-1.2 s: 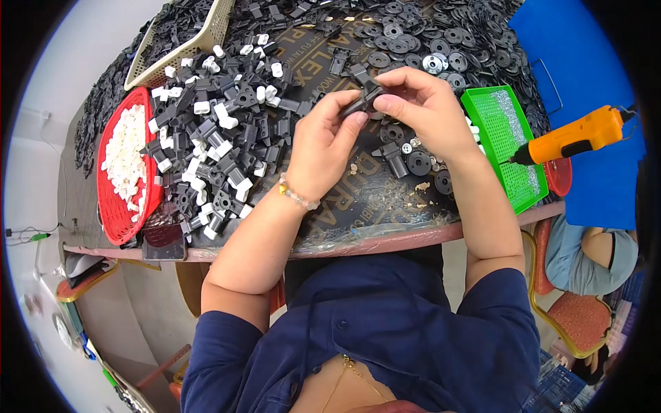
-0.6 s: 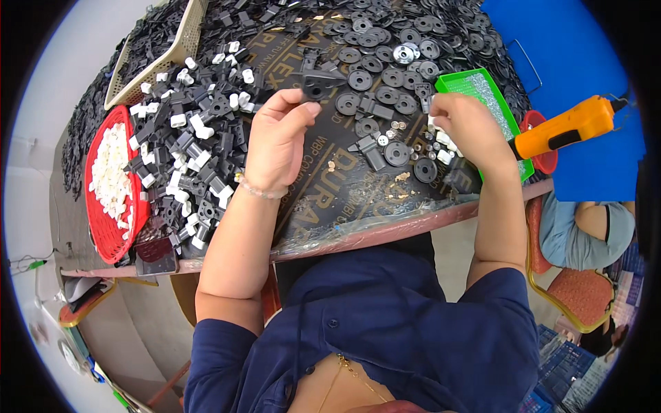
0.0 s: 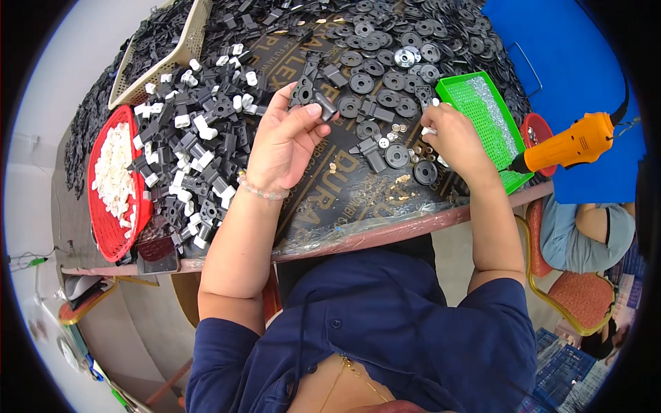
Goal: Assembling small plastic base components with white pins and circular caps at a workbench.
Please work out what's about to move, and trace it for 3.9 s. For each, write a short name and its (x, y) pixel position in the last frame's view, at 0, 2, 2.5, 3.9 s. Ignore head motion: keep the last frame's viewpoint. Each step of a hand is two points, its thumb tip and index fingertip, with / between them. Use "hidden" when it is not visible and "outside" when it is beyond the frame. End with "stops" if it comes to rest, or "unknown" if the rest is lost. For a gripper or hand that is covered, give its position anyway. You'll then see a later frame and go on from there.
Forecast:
black plastic base housing: hidden hidden (330, 72) (327, 103)
left hand: (314, 106)/(306, 83) (272, 96)/(298, 90) (295, 92)/(293, 81) (310, 100)/(320, 90)
right hand: (429, 138)/(428, 123) (153, 119)/(151, 89) (334, 79)/(327, 62) (339, 110)/(330, 77)

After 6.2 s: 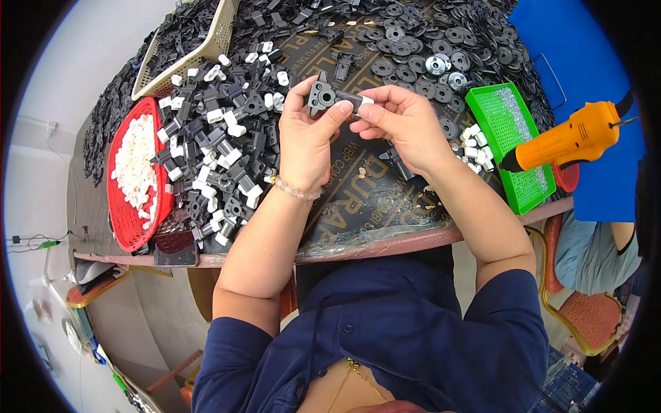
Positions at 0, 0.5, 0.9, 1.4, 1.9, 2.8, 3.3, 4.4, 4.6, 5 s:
black plastic base housing: (333, 99) (333, 89) (169, 76) hidden hidden hidden hidden hidden hidden hidden
small white plastic cap: (366, 104) (351, 114) (169, 96) hidden hidden hidden hidden hidden hidden hidden
black plastic base housing: (343, 66) (343, 66) (343, 66) (343, 66) (343, 66) (379, 98) (380, 107) (369, 96) (362, 92) (350, 94)
small white plastic cap: (412, 105) (412, 105) (412, 105) (412, 105) (412, 105) (412, 105) (412, 105) (419, 94) (420, 92) (383, 106)
left hand: (347, 105)/(323, 79) (307, 87)/(332, 66) (286, 92)/(317, 82) (290, 94)/(311, 85) (391, 123)/(392, 99) (370, 99)/(375, 77) (371, 105)/(371, 85) (369, 107)/(367, 94) (356, 101)/(356, 89) (368, 106)/(338, 76)
right hand: (366, 102)/(359, 97) (336, 134)/(326, 66) (168, 113)/(177, 62) outside outside (413, 104)/(405, 68) (400, 117)/(391, 82) (409, 104)/(415, 88) (417, 94)/(411, 88) (383, 109)/(383, 96)

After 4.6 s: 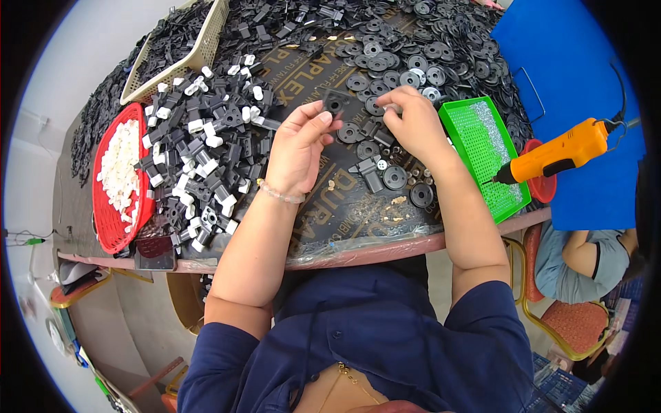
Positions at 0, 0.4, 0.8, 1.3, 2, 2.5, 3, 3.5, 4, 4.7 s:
black plastic base housing: (334, 107) (321, 109) (321, 111) (341, 122) hidden hidden hidden hidden hidden hidden
small white plastic cap: (391, 107) (352, 122) (351, 120) (356, 146) hidden hidden hidden hidden hidden hidden
black plastic base housing: hidden hidden hidden hidden hidden hidden hidden hidden (320, 104) (345, 119)
black plastic cover plate: hidden hidden hidden hidden hidden hidden hidden (387, 16) (370, 105) (363, 107)
left hand: (327, 116)/(328, 104) (338, 121)/(311, 92) (334, 118)/(317, 103) (348, 130)/(345, 100) (292, 117)/(313, 109) (293, 128)/(322, 122) (298, 129)/(328, 125) (307, 116)/(326, 113) (314, 106)/(315, 97) (333, 114)/(339, 100)
right hand: (389, 109)/(384, 103) (352, 124)/(353, 111) (348, 128)/(350, 114) (346, 154)/(345, 84) (161, 134)/(148, 104) outside (416, 11)/(410, 3) (396, 19)/(386, 7) (369, 120)/(355, 89) (358, 120)/(351, 92)

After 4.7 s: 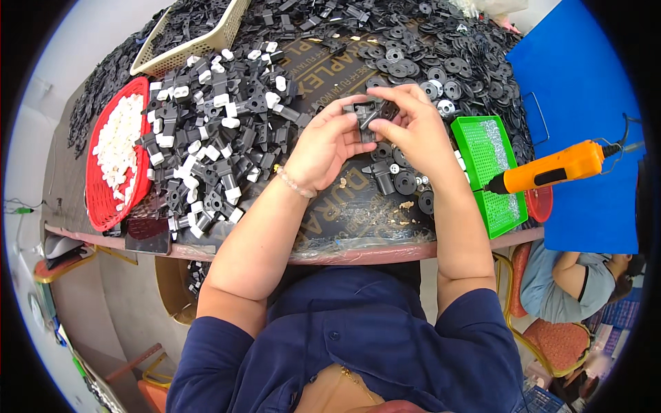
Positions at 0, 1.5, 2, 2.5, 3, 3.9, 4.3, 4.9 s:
black plastic base housing: (365, 120) (376, 120) (358, 97) (339, 99) (352, 108) hidden hidden hidden
black plastic cover plate: (385, 110) (382, 116) (356, 96) (335, 96) (349, 106) hidden hidden hidden
small white plastic cap: hidden hidden (444, 159) (440, 135) (377, 124) hidden hidden hidden
left hand: (355, 114)/(360, 100) (373, 135)/(370, 122) (354, 117)/(349, 105) (341, 107)/(323, 83) (360, 119)/(341, 84) (290, 108)/(311, 100) (297, 108)/(319, 100) (304, 106)/(321, 100)
right hand: (378, 123)/(375, 94) (388, 124)/(386, 116) (438, 162)/(448, 154) (430, 141)/(430, 129) (377, 126)/(378, 112) (297, 73)/(299, 58) (382, 121)/(369, 91) (337, 40)/(339, 25)

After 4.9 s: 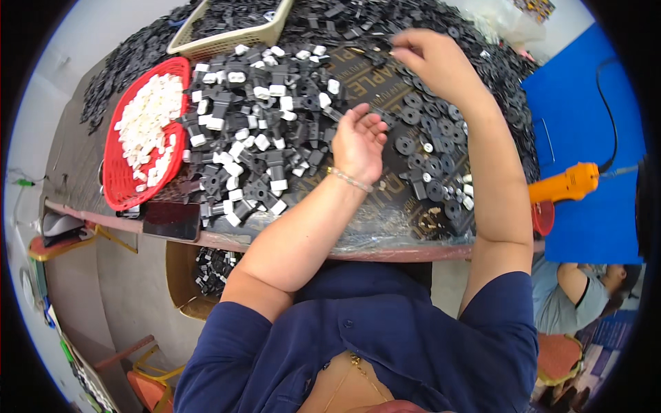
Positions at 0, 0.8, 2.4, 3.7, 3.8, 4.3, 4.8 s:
black plastic base housing: hidden (411, 134) (387, 136) (390, 138) (393, 136) (370, 104) (415, 128)
black plastic cover plate: hidden hidden hidden hidden hidden (388, 84) (423, 123)
left hand: (349, 112)/(365, 108) (415, 143)/(408, 115) (380, 134)/(381, 119) (383, 136)/(382, 120) (386, 133)/(386, 117) (370, 105)/(366, 90) (405, 124)/(409, 114)
right hand: (394, 57)/(395, 44) (427, 138)/(422, 127) (474, 55)/(474, 57) (480, 46)/(484, 46) (485, 46)/(487, 43) (387, 99)/(388, 75) (417, 136)/(429, 111)

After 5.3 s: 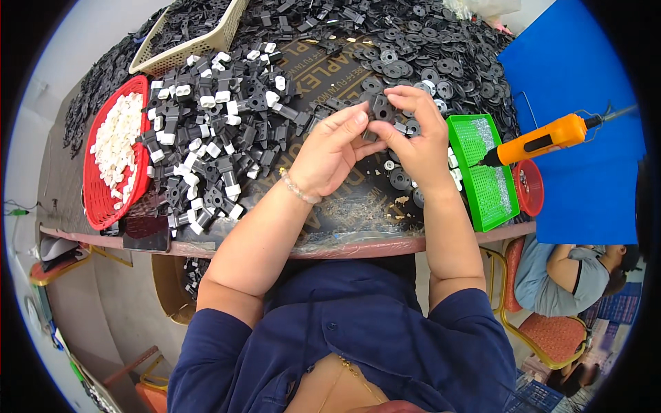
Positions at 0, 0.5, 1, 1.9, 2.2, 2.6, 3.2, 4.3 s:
black plastic base housing: (376, 116) (389, 124) (349, 108) (353, 103) (292, 71) hidden hidden hidden
black plastic cover plate: (381, 112) (393, 122) (348, 105) (351, 102) (291, 68) hidden hidden hidden
small white plastic cap: hidden hidden (434, 158) (372, 123) (298, 92) hidden hidden hidden
black plastic base housing: hidden hidden hidden hidden hidden hidden (331, 98) (285, 90)
left hand: (364, 118)/(375, 105) (380, 144)/(379, 133) (360, 118)/(343, 91) (359, 111)/(350, 89) (313, 96)/(345, 97) (312, 98)/(331, 96) (301, 104)/(335, 99) (284, 90)/(279, 83)
right hand: (377, 127)/(390, 99) (402, 133)/(401, 123) (437, 166)/(438, 153) (364, 128)/(363, 79) (281, 110)/(281, 55) (196, 109)/(194, 69) (349, 93)/(325, 67) (395, 103)/(398, 86)

